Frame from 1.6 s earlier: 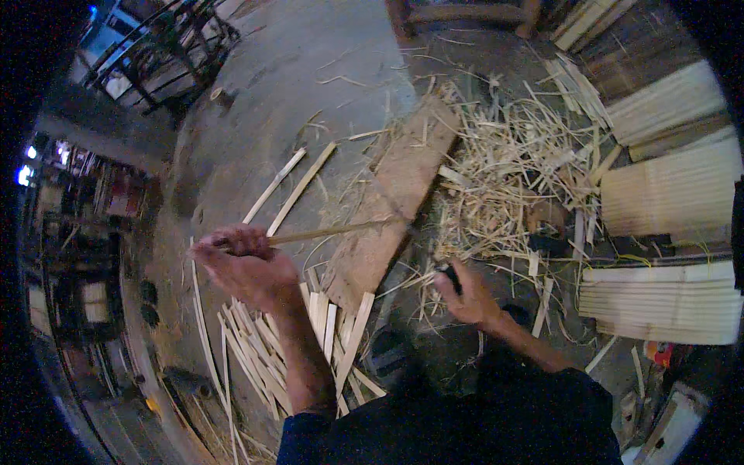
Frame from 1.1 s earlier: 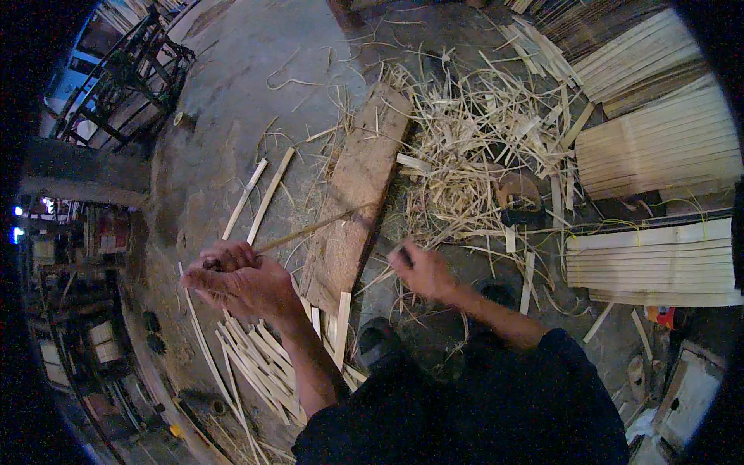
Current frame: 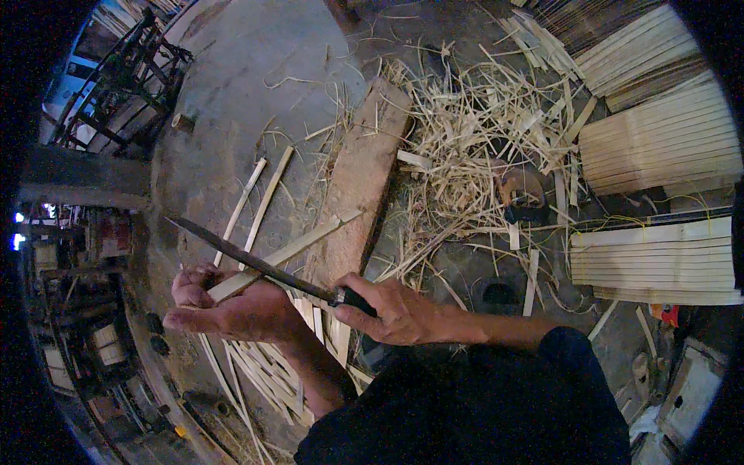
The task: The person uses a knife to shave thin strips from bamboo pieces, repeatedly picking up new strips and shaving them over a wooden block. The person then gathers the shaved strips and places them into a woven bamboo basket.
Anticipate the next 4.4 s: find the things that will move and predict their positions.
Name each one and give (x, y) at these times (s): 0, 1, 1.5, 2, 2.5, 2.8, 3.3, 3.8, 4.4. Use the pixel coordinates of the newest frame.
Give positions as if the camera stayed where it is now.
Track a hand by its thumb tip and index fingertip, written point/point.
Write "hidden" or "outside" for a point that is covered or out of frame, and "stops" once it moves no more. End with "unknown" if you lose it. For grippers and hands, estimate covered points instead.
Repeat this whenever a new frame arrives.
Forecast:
long knife with black handle: (273, 272) (319, 246) (268, 273) (299, 255) (366, 218) (369, 219) (348, 209) (340, 249) (431, 111)
flat bamboo strip: (285, 253) (285, 251) (297, 251) (302, 249) (300, 247) (287, 248) (307, 262) (337, 282) (342, 315)
left hand: (167, 326)/(204, 291) (176, 314)/(202, 283) (172, 321)/(212, 309) (169, 323)/(209, 303) (168, 308)/(199, 294) (195, 278)/(213, 262) (305, 263)/(307, 254) (341, 310)/(350, 308) (349, 336)/(357, 331)
right hand: (342, 310)/(343, 285) (366, 272)/(373, 259) (325, 309)/(331, 285) (357, 278)/(362, 264) (387, 247)/(397, 242) (389, 252)/(396, 243) (398, 241)/(404, 216) (407, 216)/(412, 202) (446, 168)/(455, 154)

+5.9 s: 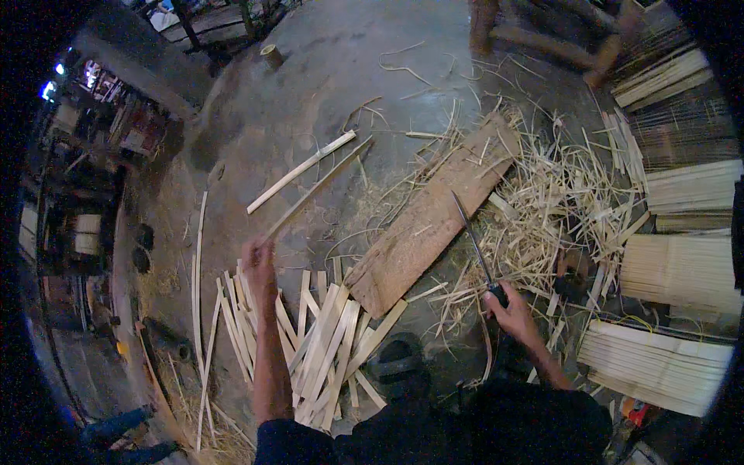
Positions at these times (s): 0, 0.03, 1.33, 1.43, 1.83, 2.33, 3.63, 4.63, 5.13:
long knife with black handle: (477, 246) (472, 247) (405, 245) (409, 242) (409, 242) (432, 237) (425, 228) (391, 250) (403, 262)
flat bamboo strip: (314, 189) (303, 195) (408, 260) (402, 256) (401, 253) (419, 251) (440, 262) (393, 280) (406, 290)
left hand: (267, 245)/(265, 243) (247, 247)/(247, 246) (267, 265)/(287, 257) (261, 263)/(279, 246) (292, 264)/(272, 250) (255, 259)/(286, 250) (260, 292)/(303, 291) (403, 291)/(408, 287) (409, 317)/(406, 298)
right hand: (486, 298)/(494, 290) (483, 297)/(490, 291) (430, 296)/(438, 278) (435, 293)/(442, 275) (432, 287)/(436, 277) (454, 278)/(459, 267) (440, 273)/(446, 266) (456, 269)/(468, 252) (476, 268)/(487, 254)

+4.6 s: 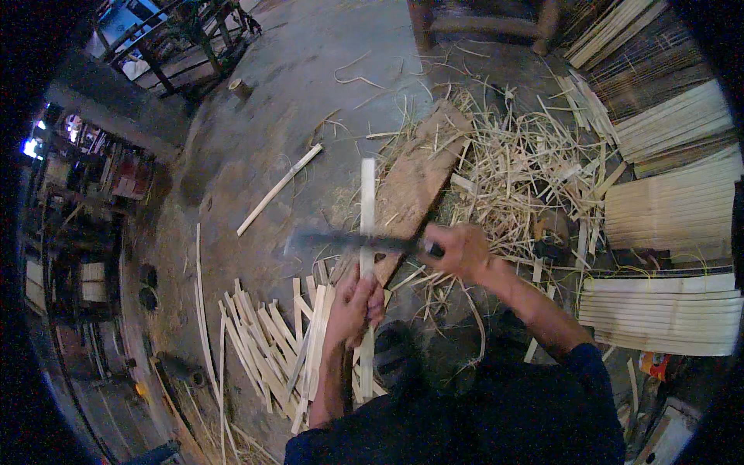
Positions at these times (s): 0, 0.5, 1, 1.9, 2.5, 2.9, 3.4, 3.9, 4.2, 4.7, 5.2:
long knife with black handle: (366, 243) (380, 253) (390, 264) (424, 231) (423, 247) (438, 239) (442, 238) (444, 246) (435, 246) (431, 232) (331, 249)
flat bamboo strip: (367, 267) (384, 277) (376, 272) (312, 212) (347, 242) (292, 293) hidden hidden hidden hidden hidden
flat bamboo strip: (277, 188) (277, 188) (277, 188) (277, 188) (277, 188) (277, 188) (277, 188) (277, 188) (244, 208) (328, 210) (403, 216)
left hand: (375, 275)/(381, 272) (389, 301)/(386, 285) (378, 294)/(384, 299) (261, 202)/(268, 187) (255, 244)/(254, 255) (200, 266)/(228, 272) (270, 251)/(254, 237) (259, 244)/(255, 240) (222, 261)/(227, 266) (245, 202)/(244, 186) (266, 240)/(288, 254)
right hand: (429, 252)/(438, 235) (449, 248)/(458, 234) (449, 270)/(460, 252) (446, 268)/(452, 256) (441, 276)/(447, 264) (457, 269)/(464, 260) (465, 270)/(475, 259) (462, 279)/(474, 270) (453, 286)/(465, 273) (454, 288)/(462, 272) (389, 296)/(394, 278)

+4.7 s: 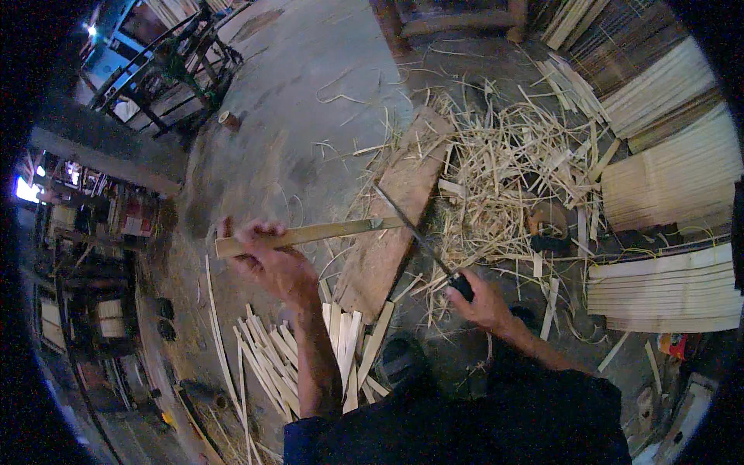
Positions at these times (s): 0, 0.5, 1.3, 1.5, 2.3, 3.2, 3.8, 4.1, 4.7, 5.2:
long knife with black handle: (422, 241) (325, 267) (419, 228) (364, 255) (390, 241) (418, 213) (431, 144) (419, 198) (371, 280) (374, 290)
flat bamboo strip: (308, 234) (390, 222) (398, 215) (403, 220) (372, 230) (318, 230) (353, 301) (364, 294) (363, 305) (358, 296)
left hand: (234, 234)/(233, 219) (251, 268)/(274, 279) (270, 277)/(282, 279) (274, 273)/(283, 284) (281, 267)/(278, 278) (337, 239)/(330, 226) (366, 328)/(376, 315) (372, 320)/(385, 306) (377, 324)/(371, 292) (363, 300)/(375, 297)
right hand: (450, 293)/(458, 276) (382, 308)/(387, 290) (427, 267)/(435, 262) (412, 282)/(420, 274) (414, 284)/(420, 270) (452, 259)/(461, 242) (462, 193)/(472, 183) (459, 217)/(471, 208) (438, 284)/(446, 265) (441, 287)/(447, 269)

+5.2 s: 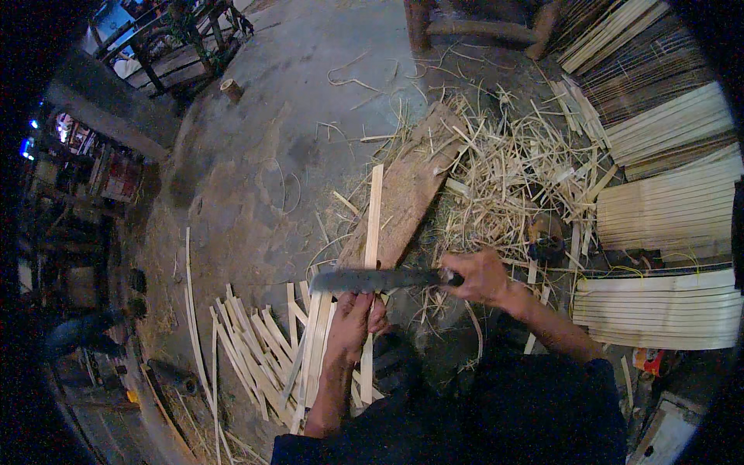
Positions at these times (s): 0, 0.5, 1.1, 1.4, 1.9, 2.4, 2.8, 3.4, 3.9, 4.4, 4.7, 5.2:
long knife with black handle: (386, 279) (466, 174) (359, 256) (395, 243) (353, 247) (394, 240) (427, 233) (415, 249) stops
flat bamboo strip: (370, 285) (300, 211) (373, 228) (376, 230) (351, 219) (361, 213) (349, 228) (264, 362) (247, 388) (247, 388) (245, 380) hidden
bunch of shaved bamboo strips: (314, 349) (314, 349) (314, 349) (314, 349) (314, 349) (314, 349) (314, 349) (314, 349) (314, 349) (273, 381) (268, 365) (270, 370)
left hand: (369, 289)/(379, 287) (341, 229)/(333, 211) (212, 267)/(245, 242) (219, 276)/(259, 259) (209, 263)/(234, 238) (211, 255)/(237, 235) (219, 242)/(242, 229) (279, 314)/(275, 320) (369, 343)/(331, 324) (368, 358)/(334, 333) (311, 371)/(285, 356) (316, 363)/(291, 351)
right hand: (445, 283)/(452, 265) (476, 217)/(484, 211) (409, 301)/(410, 280) (420, 277)/(426, 268) (401, 286)/(405, 270) (419, 273)/(426, 266) (449, 259)/(456, 251) (543, 228)/(553, 212) (606, 193)/(614, 181) (566, 220)/(574, 200) stops

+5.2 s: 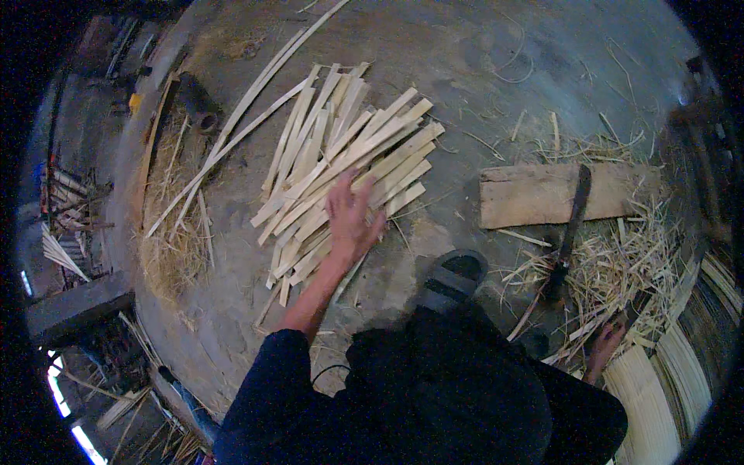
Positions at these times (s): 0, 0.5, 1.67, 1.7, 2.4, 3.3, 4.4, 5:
left hand: (376, 213)/(370, 181) (393, 225)/(396, 209) (389, 244)/(388, 240) (393, 248)/(393, 244) (386, 240)/(384, 235) (504, 278)/(517, 251) (358, 185)/(356, 166) (602, 251)/(619, 240)
right hand: (611, 327)/(624, 323) (609, 320)/(619, 315) (609, 330)/(619, 324) (608, 330)/(619, 324) (603, 325)/(615, 316) (605, 322)/(621, 317) (598, 330)/(611, 326) (596, 447)/(600, 422)

